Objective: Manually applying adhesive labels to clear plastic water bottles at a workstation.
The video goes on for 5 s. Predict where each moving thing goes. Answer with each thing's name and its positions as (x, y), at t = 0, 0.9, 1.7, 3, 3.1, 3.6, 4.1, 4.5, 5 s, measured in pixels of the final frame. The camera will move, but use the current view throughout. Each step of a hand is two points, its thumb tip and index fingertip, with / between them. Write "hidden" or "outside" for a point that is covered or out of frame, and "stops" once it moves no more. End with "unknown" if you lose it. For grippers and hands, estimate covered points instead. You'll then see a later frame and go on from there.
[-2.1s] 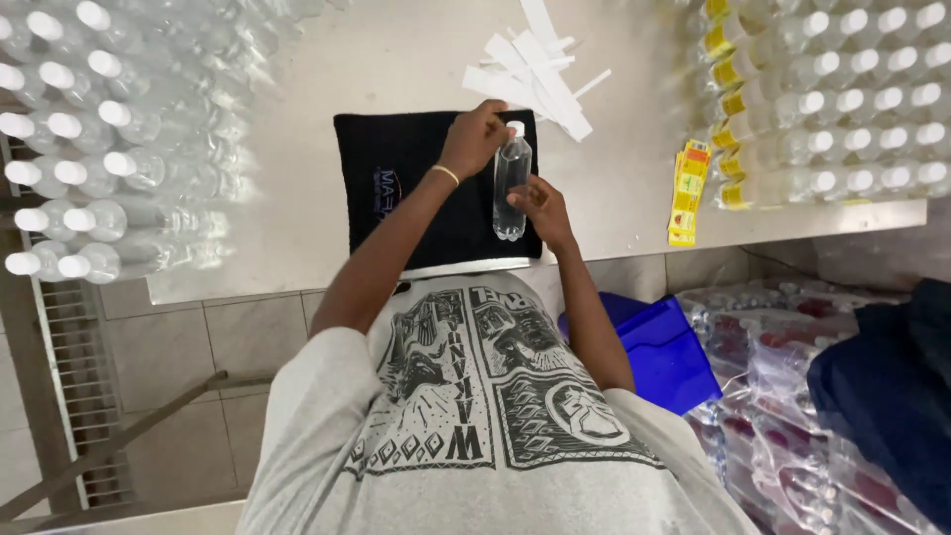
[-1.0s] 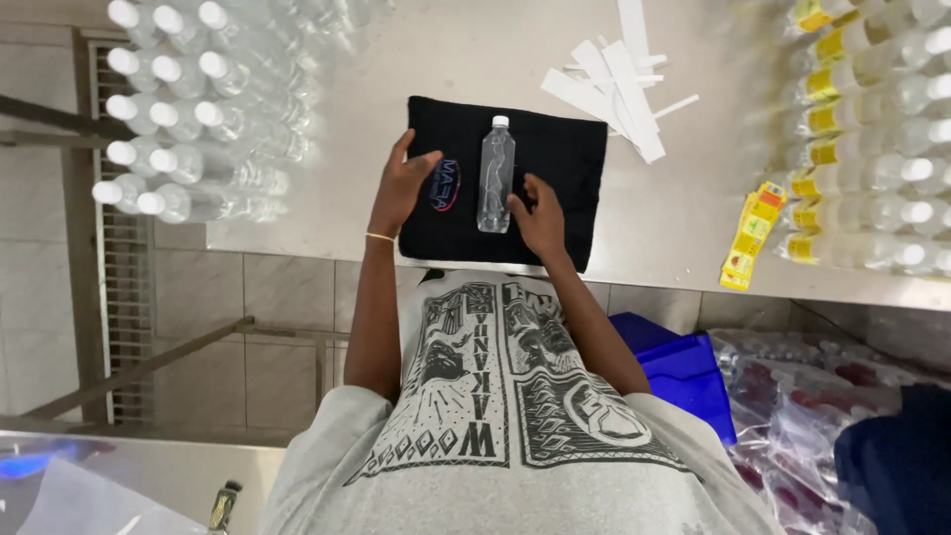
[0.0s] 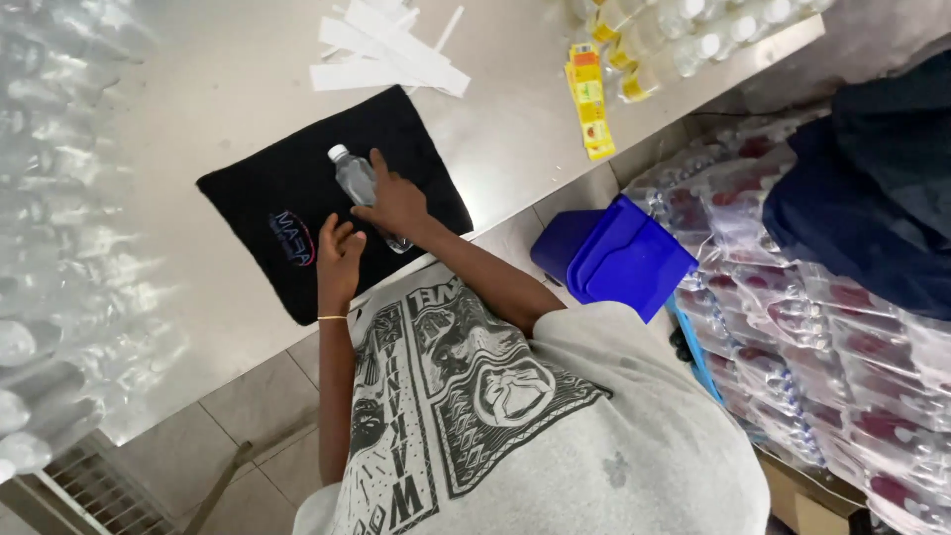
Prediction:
yellow adhesive label: hidden (584, 88) (338, 170) (348, 247) (308, 236) (338, 208) (380, 172) (360, 147) (420, 206)
white backing paper strip: hidden hidden hidden (388, 138) (398, 55) outside stops
left hand: (362, 229)/(333, 214) (387, 217)/(330, 196) (384, 223)/(383, 219) (336, 286)/(331, 294) (331, 284)/(328, 293) (353, 239)/(348, 234) (387, 233)/(372, 219) (368, 236)/(369, 228) (263, 139)/(278, 144)
right hand: (350, 209)/(374, 149) (592, 128)/(592, 129) (391, 207)/(398, 185) (413, 81)/(413, 96) (426, 48)/(422, 57) (382, 208)/(370, 209) (383, 216)/(389, 221) (381, 229)/(383, 230) (456, 247)/(451, 243)

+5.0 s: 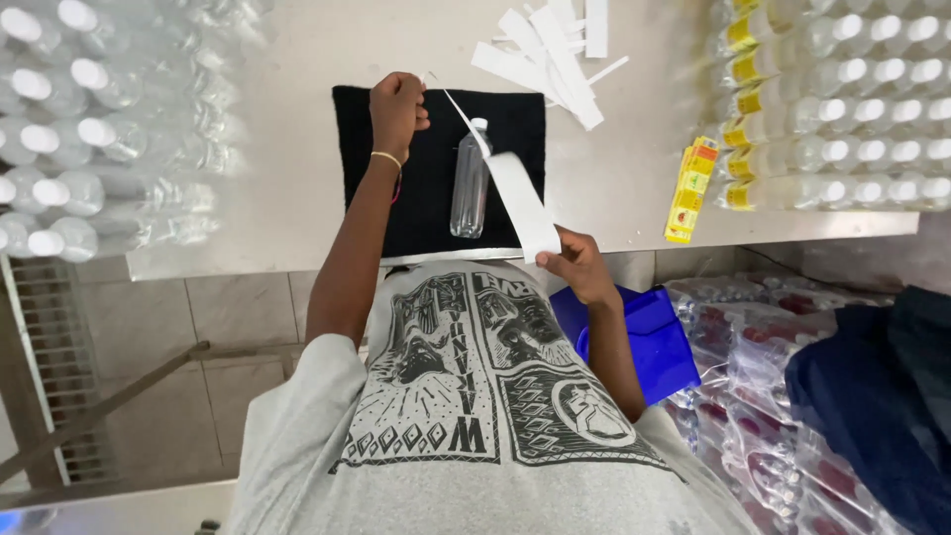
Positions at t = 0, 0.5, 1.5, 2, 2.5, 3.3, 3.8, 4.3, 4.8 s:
yellow adhesive label: (522, 205) (566, 243) (459, 165) (474, 206) stops
white backing paper strip: (462, 116) (555, 50) hidden hidden hidden hidden hidden hidden hidden
left hand: (417, 82)/(427, 92) (555, 99)/(532, 52) (446, 173)/(449, 173) (462, 210)/(455, 212) stops
right hand: (534, 255)/(531, 250) (564, 260)/(561, 257) (507, 186)/(509, 189) (512, 222)/(511, 224) (510, 222)/(509, 224) (511, 224)/(508, 224) (510, 224)/(508, 226) (519, 224)/(522, 226) (501, 147)/(483, 158)

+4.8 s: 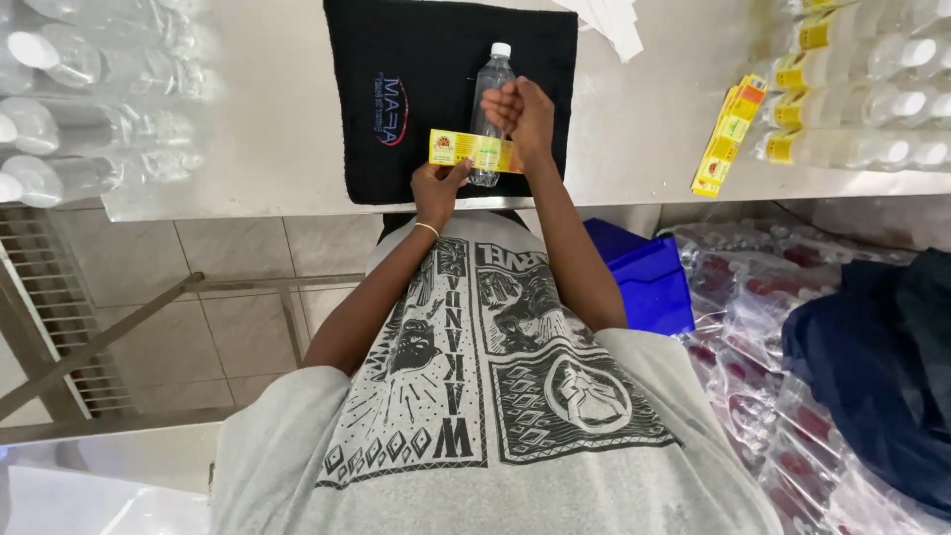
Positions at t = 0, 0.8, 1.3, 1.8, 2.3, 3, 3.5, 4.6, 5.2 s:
clear plastic water bottle: (490, 117) (488, 111) (503, 97) (506, 166) (478, 129) (455, 125) (514, 124) (585, 144) outside
yellow adhesive label: (478, 152) (469, 144) (452, 102) (460, 204) (476, 178) (488, 176) (523, 199) hidden outside
left hand: (470, 161)/(463, 159) (461, 155)/(450, 150) (498, 173)/(465, 119) (469, 126)/(534, 127) (500, 122)/(484, 73) (467, 98)/(438, 69) (538, 122)/(540, 87) (614, 165)/(599, 103) (446, 152)/(438, 139)
right hand: (517, 81)/(495, 95) (464, 92)/(497, 82) (514, 82)/(544, 62) (503, 176)/(529, 108) (470, 125)/(496, 45) (465, 182)/(505, 128) (487, 212)/(513, 141) (549, 180)/(575, 137) outside

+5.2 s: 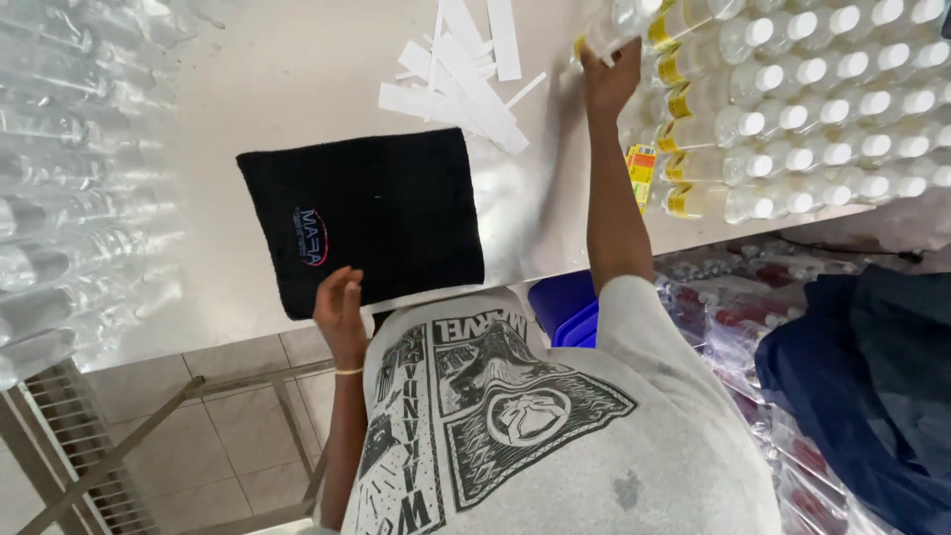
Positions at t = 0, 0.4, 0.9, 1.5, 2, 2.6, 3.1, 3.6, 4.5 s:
clear plastic water bottle: (614, 30) outside hidden hidden hidden hidden hidden hidden hidden
clear plastic water bottle: hidden hidden hidden (114, 244) (387, 199) (390, 195) (390, 200) (334, 235) (387, 216)
yellow adhesive label: (584, 49) outside hidden hidden hidden hidden hidden hidden hidden
left hand: (355, 281)/(350, 268) (380, 303)/(378, 292) (228, 250)/(208, 256) (148, 217)/(88, 246) (411, 204)/(373, 176) (349, 198)/(325, 174) (341, 244)/(326, 216) (330, 235)/(316, 217) (365, 248)/(354, 221)
right hand: (577, 41)/(620, 33) outside (573, 33)/(590, 44) (511, 292)/(511, 288) (435, 224)/(442, 198) (433, 223)/(429, 192) (376, 217)/(409, 179) (353, 286)/(348, 257) (376, 218)/(417, 177)

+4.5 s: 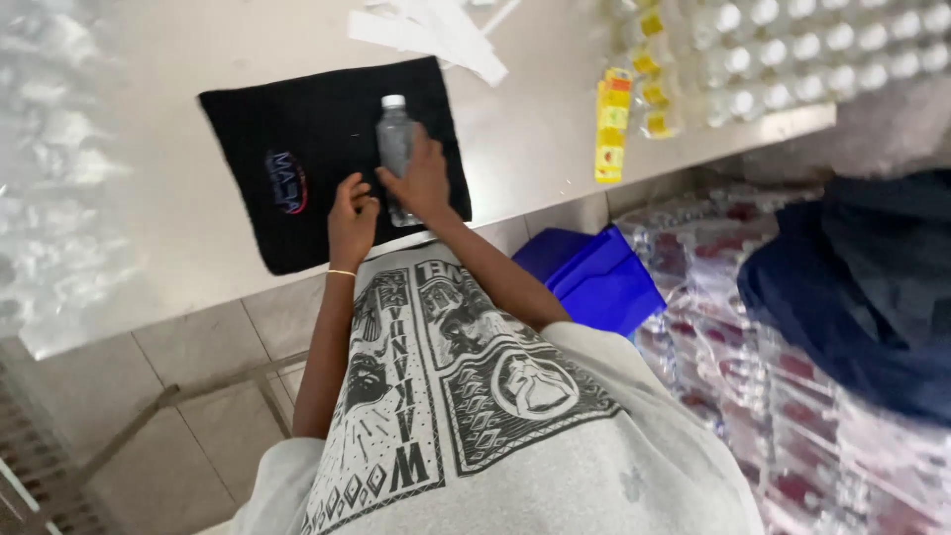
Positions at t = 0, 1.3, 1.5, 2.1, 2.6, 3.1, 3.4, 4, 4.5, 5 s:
yellow adhesive label: hidden (479, 133) (373, 145) (341, 158) (333, 175) (326, 185) (302, 188) (371, 207) (340, 159) (433, 146)
white backing paper strip: hidden hidden hidden hidden hidden hidden hidden (434, 117) (438, 16) hidden
left hand: (373, 200)/(359, 173) (420, 175)/(426, 166) (389, 170)/(393, 170) (390, 196)/(388, 195) (399, 202)/(393, 202) (379, 226)/(377, 206) (368, 226)/(363, 225) (350, 235)/(351, 234) (335, 188)/(340, 180) (421, 183)/(404, 154)
right hand: (383, 167)/(423, 123) (477, 174)/(481, 187) (407, 211)/(414, 214) (401, 205)/(411, 172) (404, 209)/(399, 192) (405, 207)/(395, 209) (380, 239)/(374, 219) (477, 70)/(473, 79) (458, 64)/(468, 58) (428, 172)/(426, 179)

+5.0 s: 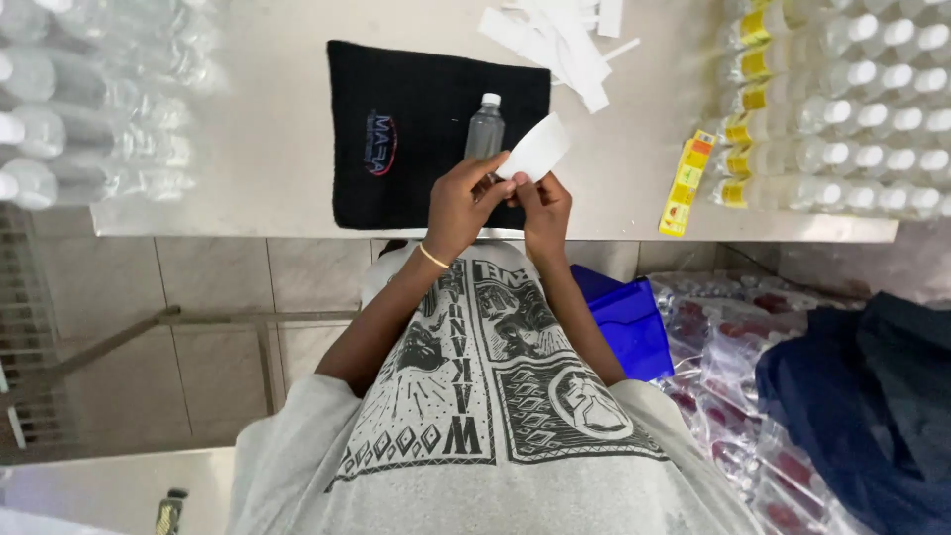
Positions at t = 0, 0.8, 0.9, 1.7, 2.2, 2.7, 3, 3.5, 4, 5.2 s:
yellow adhesive label: (535, 150) (574, 214) (588, 230) (514, 173) (498, 137) (487, 180) (478, 187) stops
white backing paper strip: hidden (544, 110) (545, 11) hidden hidden hidden hidden hidden hidden hidden
left hand: (514, 181)/(507, 150) (515, 45)/(518, 49) (523, 14)/(528, 17) (503, 178)/(504, 175) (491, 143)/(496, 141) (474, 188)/(464, 184) (466, 194)/(457, 193) stops
right hand: (521, 173)/(514, 179) (571, 264)/(569, 261) (576, 269)/(577, 269) (608, 186)/(538, 186) (510, 192)/(515, 173) (521, 189)/(520, 188) (511, 197)/(512, 195) (511, 201)/(511, 201) stops

